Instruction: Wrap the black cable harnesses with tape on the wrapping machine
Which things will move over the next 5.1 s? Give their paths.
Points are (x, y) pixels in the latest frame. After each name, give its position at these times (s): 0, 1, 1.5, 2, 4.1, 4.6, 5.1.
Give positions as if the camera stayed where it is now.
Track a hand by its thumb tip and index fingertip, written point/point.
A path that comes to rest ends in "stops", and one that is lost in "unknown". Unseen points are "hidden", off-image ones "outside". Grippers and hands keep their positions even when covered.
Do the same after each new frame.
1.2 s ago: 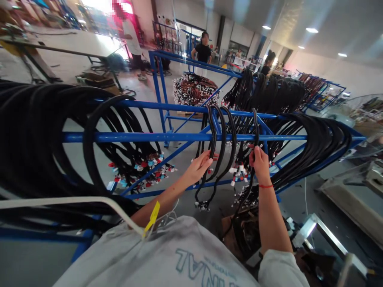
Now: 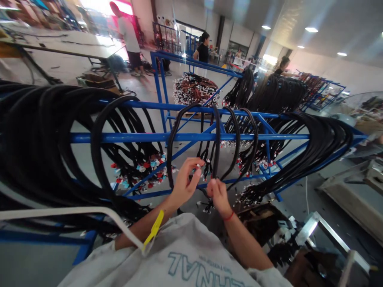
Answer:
black cable harness: (217, 151) (210, 171) (214, 166) (249, 164) outside outside outside
left hand: (200, 172)/(202, 165) (219, 135)/(232, 139) (228, 165)/(222, 162) (277, 175)/(264, 183) outside outside outside

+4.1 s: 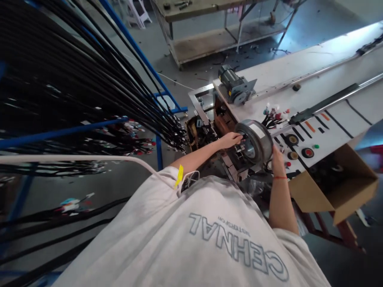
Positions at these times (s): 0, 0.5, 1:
black cable harness: (242, 140) (235, 139) (234, 149)
left hand: (242, 137)/(239, 145) (236, 139)/(235, 144) (236, 150)/(237, 149)
right hand: (274, 146)/(271, 146) (237, 151)/(239, 147) (239, 146)/(241, 144)

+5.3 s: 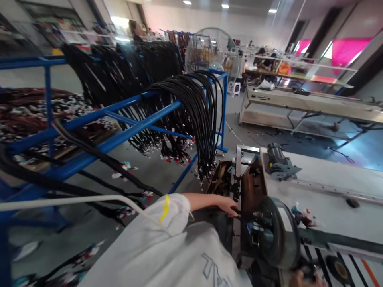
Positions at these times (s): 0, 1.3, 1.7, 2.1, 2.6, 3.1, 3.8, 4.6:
black cable harness: (244, 214) (254, 217) (251, 219) (247, 220) (248, 220) (241, 218) (249, 220) (236, 217)
left hand: (236, 217)/(233, 215) (253, 224)/(248, 219) (251, 225)/(245, 221) (248, 223)/(243, 218) (246, 223)/(242, 218) (242, 224)/(237, 224) (248, 221)/(241, 227) (238, 221)/(232, 224)

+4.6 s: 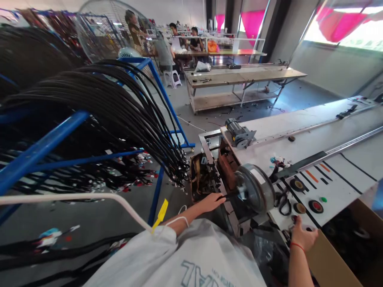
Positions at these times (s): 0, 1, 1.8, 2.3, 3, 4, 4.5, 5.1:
black cable harness: (224, 197) (217, 205) (236, 197) (234, 197) (220, 201) (224, 196) (226, 197) (220, 202)
left hand: (226, 199)/(223, 204) (211, 216)/(205, 215) (237, 196)/(232, 203) (233, 200)/(230, 204) (223, 206)/(217, 208) (224, 201)/(216, 203) (226, 203)/(218, 205) (223, 208)/(220, 208)
right hand: (297, 214)/(315, 227) (298, 215)/(315, 228) (299, 216)/(314, 227) (299, 215)/(314, 227) (298, 216)/(312, 227) (302, 224)/(318, 240) (298, 219)/(303, 233) (300, 218)/(307, 231)

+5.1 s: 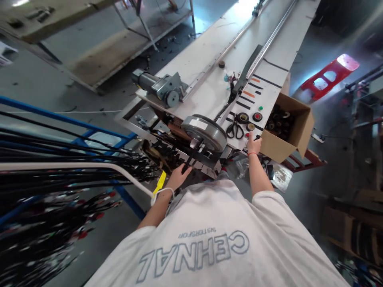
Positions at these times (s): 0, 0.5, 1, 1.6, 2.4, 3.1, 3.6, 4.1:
black cable harness: (186, 166) (180, 173) (189, 157) (190, 158) (184, 172) (184, 170) (185, 167) (183, 173)
left hand: (191, 168)/(189, 170) (181, 178)/(180, 181) (192, 156)/(193, 160) (193, 157)/(195, 159) (186, 181)/(184, 183) (183, 175)/(184, 179) (189, 172)/(187, 176) (187, 180)/(185, 183)

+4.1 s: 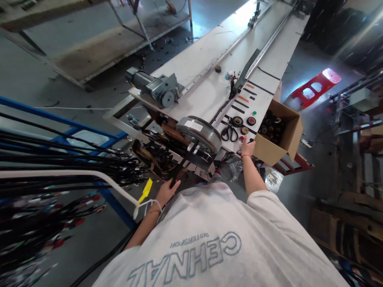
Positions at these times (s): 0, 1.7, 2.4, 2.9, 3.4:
black cable harness: (177, 175) (183, 161) (178, 140) (173, 137) (187, 160)
black scissors: (229, 131) (229, 131) (226, 139) (201, 171) (227, 137)
left hand: (180, 182)/(178, 186) (182, 146)/(189, 150) (184, 138)/(178, 139) (179, 140)/(173, 138) (191, 147)/(197, 148)

